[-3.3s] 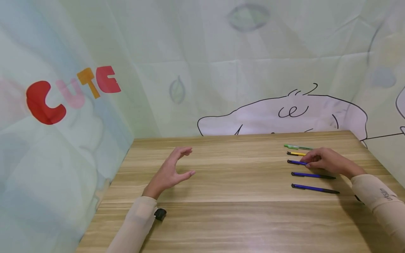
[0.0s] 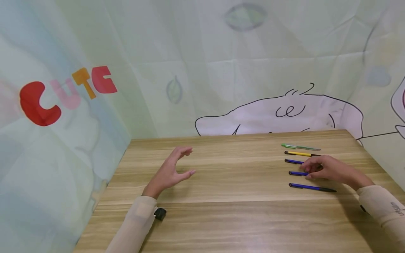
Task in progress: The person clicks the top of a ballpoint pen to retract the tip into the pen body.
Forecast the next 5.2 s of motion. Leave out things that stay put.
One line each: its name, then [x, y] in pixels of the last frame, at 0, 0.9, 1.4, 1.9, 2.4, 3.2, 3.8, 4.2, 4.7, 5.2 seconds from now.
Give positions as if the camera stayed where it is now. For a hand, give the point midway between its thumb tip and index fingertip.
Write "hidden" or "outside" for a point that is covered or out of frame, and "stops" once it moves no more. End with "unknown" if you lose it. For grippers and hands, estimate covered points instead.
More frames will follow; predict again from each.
blue ballpoint pen: [308, 174] [308, 175] [309, 174] [309, 174] [309, 174] [310, 172] [309, 170] [307, 168] [303, 165] [298, 162]
right hand: [294, 172] [293, 173] [294, 173] [295, 173] [295, 173] [294, 171] [293, 169] [292, 166] [287, 161] [283, 157]

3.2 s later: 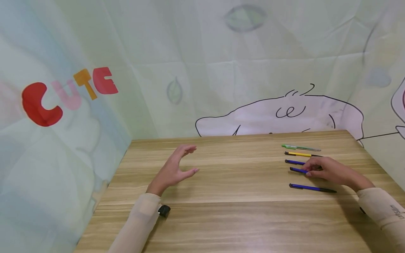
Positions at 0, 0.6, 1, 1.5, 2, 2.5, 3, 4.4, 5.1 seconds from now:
blue ballpoint pen: [310, 173] [309, 171] [308, 169] [303, 166] [299, 163] [294, 161] [287, 158] [273, 152] [267, 150]
left hand: [190, 157] [193, 156] [195, 154] [199, 153] [203, 152] [207, 151] [210, 149] [223, 146] [228, 144]
right hand: [294, 172] [294, 169] [292, 166] [287, 162] [284, 158] [280, 157] [275, 155] [262, 148] [257, 146]

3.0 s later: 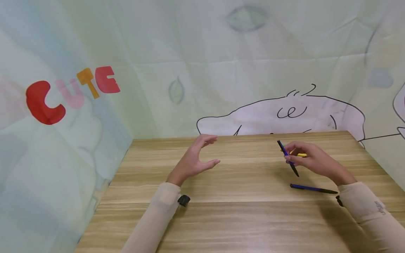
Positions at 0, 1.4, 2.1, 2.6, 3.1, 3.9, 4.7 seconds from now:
blue ballpoint pen: [288, 158] [274, 152] [268, 150] [263, 150] [261, 150] [256, 151] [253, 152]
left hand: [211, 149] [224, 145] [229, 144] [233, 143] [237, 142] [242, 143] [244, 144]
right hand: [276, 156] [263, 148] [258, 145] [254, 145] [251, 145] [245, 146] [242, 146]

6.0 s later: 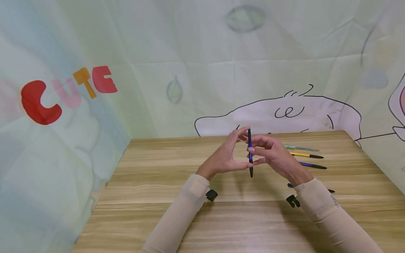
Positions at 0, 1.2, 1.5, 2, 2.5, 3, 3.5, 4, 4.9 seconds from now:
blue ballpoint pen: [251, 153] [250, 152] [250, 153] [254, 156] [259, 158] [267, 159] [276, 160] [285, 161] [296, 163]
left hand: [243, 146] [243, 146] [242, 146] [238, 147] [228, 151] [217, 153] [209, 155] [202, 157] [195, 160]
right hand: [240, 146] [240, 146] [240, 149] [242, 151] [246, 153] [254, 154] [263, 155] [272, 157] [282, 159]

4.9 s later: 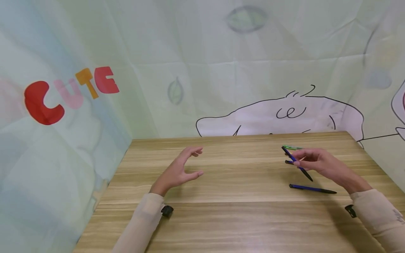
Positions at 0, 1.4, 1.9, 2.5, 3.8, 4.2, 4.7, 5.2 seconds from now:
blue ballpoint pen: [297, 164] [306, 169] [307, 171] [307, 174] [307, 176] [301, 175] stops
right hand: [284, 160] [291, 166] [293, 169] [294, 173] [294, 176] [295, 175] [296, 175] [296, 179]

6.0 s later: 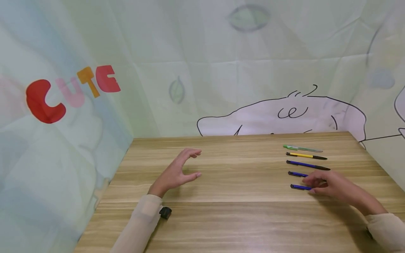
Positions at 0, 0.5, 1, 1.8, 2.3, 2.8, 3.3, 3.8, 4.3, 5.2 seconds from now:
blue ballpoint pen: [311, 189] [312, 189] [312, 189] [306, 179] [298, 171] [289, 166] [283, 162] [278, 159] [273, 157] [262, 156]
left hand: [194, 162] [194, 162] [195, 162] [201, 157] [207, 155] [214, 153] [220, 151] [225, 150] [230, 150] [239, 148]
right hand: [295, 185] [296, 187] [296, 186] [291, 176] [284, 167] [277, 163] [272, 158] [267, 155] [262, 153] [251, 152]

